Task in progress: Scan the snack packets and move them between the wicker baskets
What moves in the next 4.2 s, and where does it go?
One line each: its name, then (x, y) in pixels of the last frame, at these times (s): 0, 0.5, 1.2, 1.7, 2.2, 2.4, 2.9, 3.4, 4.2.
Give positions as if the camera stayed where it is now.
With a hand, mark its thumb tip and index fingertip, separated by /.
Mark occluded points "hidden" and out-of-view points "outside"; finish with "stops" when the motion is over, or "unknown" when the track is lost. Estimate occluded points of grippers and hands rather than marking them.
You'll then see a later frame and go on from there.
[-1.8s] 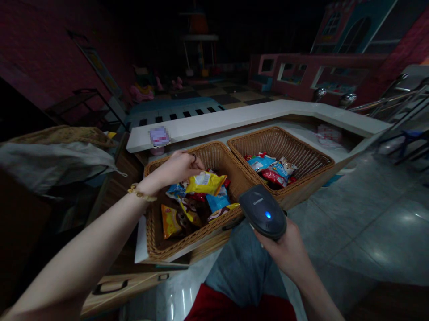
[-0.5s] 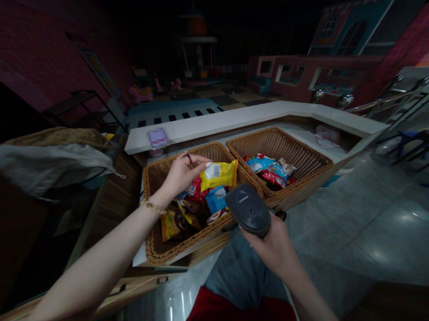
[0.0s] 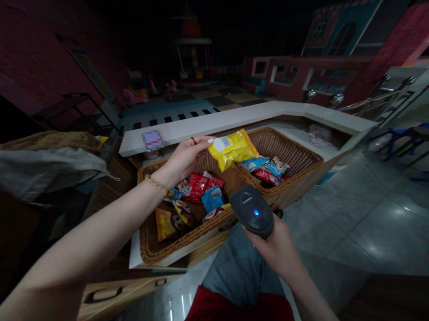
dark gray barcode scanner: (251, 211) (256, 210) (253, 210) (249, 203) (240, 194) (237, 197) (238, 198) (239, 197) (244, 200)
yellow snack packet: (233, 148) (269, 164) stops
light blue snack packet: (212, 199) (212, 199) (212, 199) (212, 181) (209, 163) (209, 164) (209, 164) (228, 151) (241, 161)
red snack packet: (196, 187) (196, 187) (196, 187) (196, 187) (196, 187) (196, 187) (196, 187) (196, 187) (199, 195)
left hand: (215, 141)/(218, 141) (210, 180)/(219, 172) (210, 191)/(215, 194) (208, 174)/(210, 175) (207, 154)/(204, 156) (207, 155)/(205, 157) (206, 155)/(204, 157) (208, 149)/(212, 143) (197, 190)/(201, 187)
right hand: (246, 224)/(242, 213) (250, 223)/(249, 220) (244, 222)/(245, 223) (240, 216)/(241, 216) (235, 205)/(236, 206) (236, 208)/(234, 205) (237, 209)/(233, 206) (237, 209)/(235, 205) (238, 212)/(240, 212)

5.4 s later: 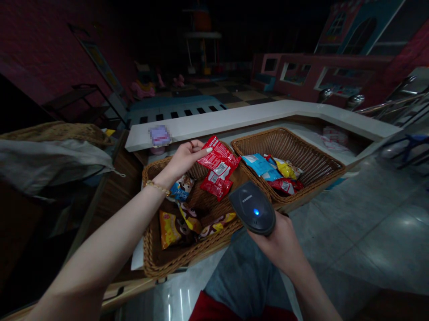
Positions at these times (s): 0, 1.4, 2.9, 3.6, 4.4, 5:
dark gray barcode scanner: (252, 209) (274, 215) (266, 215) (251, 213) (261, 219) (273, 219)
red snack packet: (220, 158) (247, 147) (261, 147) stops
red snack packet: (217, 185) (217, 185) (219, 186) (225, 172) (231, 156) (264, 167)
left hand: (215, 150)/(207, 152) (233, 138)/(233, 140) (208, 184)/(217, 175) (216, 181)/(225, 158) (228, 172)/(227, 143) (199, 173)/(212, 161)
right hand: (251, 222)/(248, 218) (260, 231)/(263, 235) (255, 230)/(257, 233) (248, 229)/(244, 222) (255, 234)/(253, 231) (260, 236)/(264, 240)

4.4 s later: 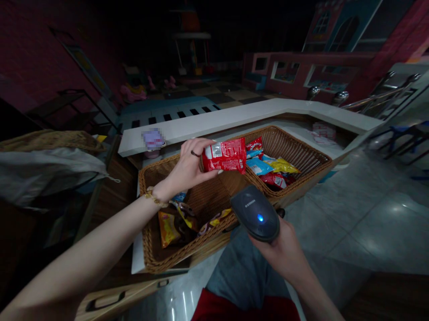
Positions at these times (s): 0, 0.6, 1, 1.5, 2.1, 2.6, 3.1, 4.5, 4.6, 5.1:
dark gray barcode scanner: (255, 214) (267, 213) (256, 215) (254, 212) (259, 214) (257, 214) (229, 218) (254, 214) (259, 213) (262, 212)
red snack packet: (225, 156) (256, 165) stops
light blue snack packet: (180, 196) (180, 196) (177, 191) (179, 193) (179, 196) (198, 174) (197, 170) (253, 140) (268, 153) (279, 164)
left hand: (222, 171)/(220, 144) (195, 174)/(206, 162) (169, 193)/(184, 191) (177, 188)/(178, 192) (179, 189)/(179, 195) (192, 171)/(191, 171) (189, 170)/(190, 171) (227, 137)/(233, 137) (229, 148)/(234, 146) (209, 205)/(222, 197)
right hand: (249, 228)/(248, 226) (255, 229)/(259, 233) (245, 231)/(248, 235) (243, 229)/(250, 239) (248, 231)/(251, 235) (247, 230)/(249, 233) (229, 235)/(228, 235) (245, 230)/(247, 232) (249, 230)/(251, 233) (250, 228)/(255, 235)

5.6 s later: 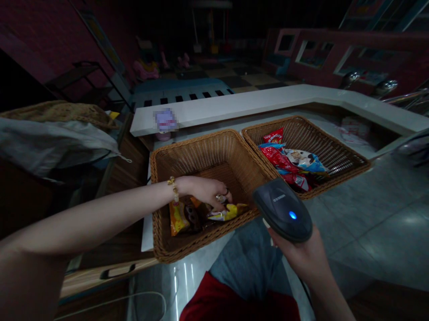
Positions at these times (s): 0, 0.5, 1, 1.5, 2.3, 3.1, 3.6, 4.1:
dark gray barcode scanner: (283, 210) (280, 209) (259, 208) (260, 209) (261, 209) (258, 208) (254, 206) (250, 206)
yellow snack packet: (227, 211) (230, 171) (235, 155) (235, 154) (232, 151) (228, 157) (227, 154) (226, 153)
left hand: (224, 211)/(229, 208) (226, 170)/(224, 172) (226, 155)/(226, 155) (223, 153)/(224, 153) (220, 149)/(221, 149) (227, 153)/(229, 153) (226, 157)/(229, 150) (224, 151)/(226, 148)
right hand: (267, 225)/(273, 236) (264, 225)/(270, 235) (252, 224)/(250, 220) (251, 224)/(250, 222) (251, 223)/(251, 225) (254, 223)/(252, 221) (252, 222)/(249, 221) (250, 221)/(248, 221)

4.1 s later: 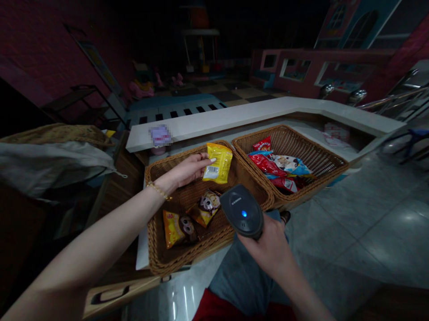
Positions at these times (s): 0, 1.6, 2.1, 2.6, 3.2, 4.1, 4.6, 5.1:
dark gray barcode scanner: (241, 211) (268, 216) (263, 214) (262, 214) (249, 211) (245, 211) stops
yellow snack packet: (218, 163) (288, 154) stops
yellow snack packet: (206, 207) (206, 207) (214, 202) (212, 187) (211, 166) (207, 171) (207, 167) (205, 166)
left hand: (216, 162)/(218, 158) (237, 159)/(235, 153) (224, 201)/(219, 201) unknown
right hand: (243, 226)/(241, 226) (258, 233)/(257, 232) (255, 231)/(255, 232) (254, 231)/(254, 229) (243, 226)/(243, 227) (242, 224)/(242, 225) (243, 223)/(240, 222) (243, 225)/(240, 221)

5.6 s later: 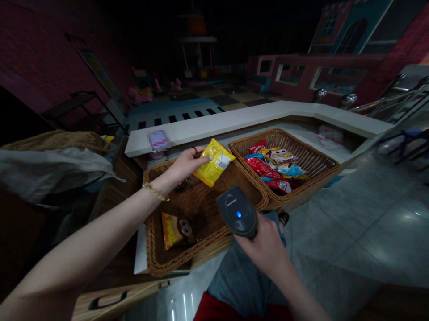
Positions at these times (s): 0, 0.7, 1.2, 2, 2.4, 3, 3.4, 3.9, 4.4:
dark gray barcode scanner: (237, 212) (238, 213) (241, 216) (240, 214) (239, 216) (241, 217) (260, 221) (289, 229) (298, 239)
yellow snack packet: (214, 162) (266, 159) stops
yellow snack packet: (177, 230) (177, 230) (178, 235) (202, 170) (197, 169) (200, 171) (253, 150) (272, 150) (272, 150)
left hand: (213, 159)/(214, 153) (217, 186)/(223, 174) (178, 245)/(183, 234) (192, 163)/(204, 164) (186, 162)/(201, 162) (193, 165)/(202, 165) (247, 150)/(255, 142) (264, 170)/(268, 150) (258, 173)/(254, 161)
right hand: (239, 226)/(236, 222) (239, 227)/(235, 222) (239, 228)/(238, 226) (236, 227)/(235, 227) (234, 229)/(237, 236) (236, 233)/(237, 236) (251, 235)/(250, 232) (278, 241)/(279, 248) (283, 247)/(284, 258)

